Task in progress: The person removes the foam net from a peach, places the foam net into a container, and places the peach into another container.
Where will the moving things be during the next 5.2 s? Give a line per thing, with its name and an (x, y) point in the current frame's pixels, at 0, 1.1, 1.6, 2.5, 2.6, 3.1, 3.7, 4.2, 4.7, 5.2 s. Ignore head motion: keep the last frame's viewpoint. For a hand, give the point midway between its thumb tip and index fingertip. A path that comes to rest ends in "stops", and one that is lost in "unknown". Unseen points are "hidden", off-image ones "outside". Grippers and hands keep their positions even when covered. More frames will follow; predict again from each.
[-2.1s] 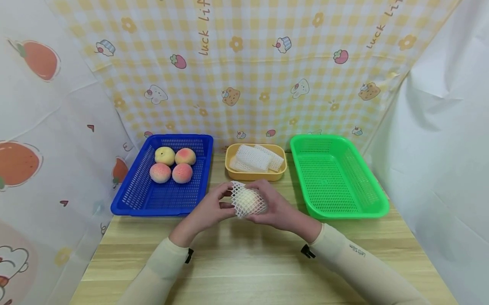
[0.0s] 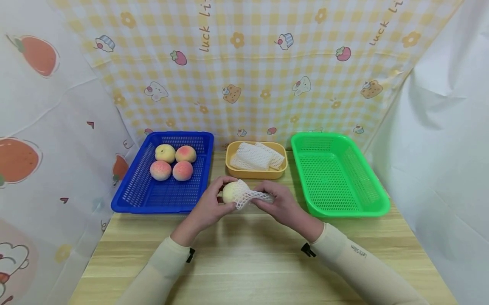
white foam net: (249, 196) (252, 194) (260, 180) (264, 151) (263, 150) (260, 142) (254, 153) (254, 154) stops
right hand: (248, 200) (256, 199) (266, 180) (270, 149) (269, 148) (267, 141) (260, 149) (260, 161) stops

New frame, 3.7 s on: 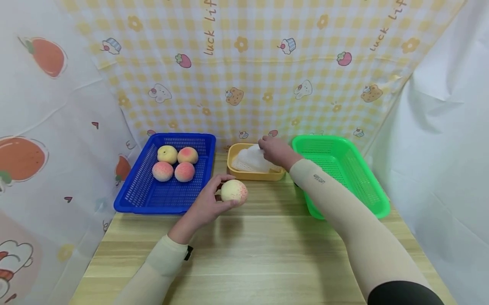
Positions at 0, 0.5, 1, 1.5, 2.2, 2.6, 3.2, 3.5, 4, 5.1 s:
yellow-pink peach: (234, 192) (234, 192) (231, 192) (230, 192) (231, 191) (232, 190) (231, 189) (230, 190) (230, 190) (196, 178)
white foam net: (257, 154) (257, 156) (255, 157) (254, 158) (257, 156) (259, 156) (268, 156) stops
left hand: (233, 190) (233, 189) (231, 189) (230, 188) (230, 188) (231, 187) (231, 187) (230, 187) (229, 188) (197, 175)
right hand: (262, 151) (261, 163) (262, 165) (259, 163) (264, 160) (263, 157) (259, 166) (262, 177) (263, 187) (264, 194)

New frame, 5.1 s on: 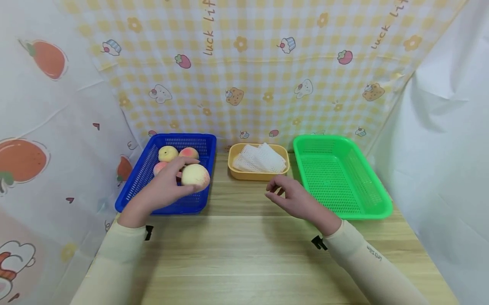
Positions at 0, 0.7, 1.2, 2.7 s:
yellow-pink peach: (196, 178) (173, 171) (169, 180) hidden
left hand: (196, 175) (174, 171) (170, 180) unknown

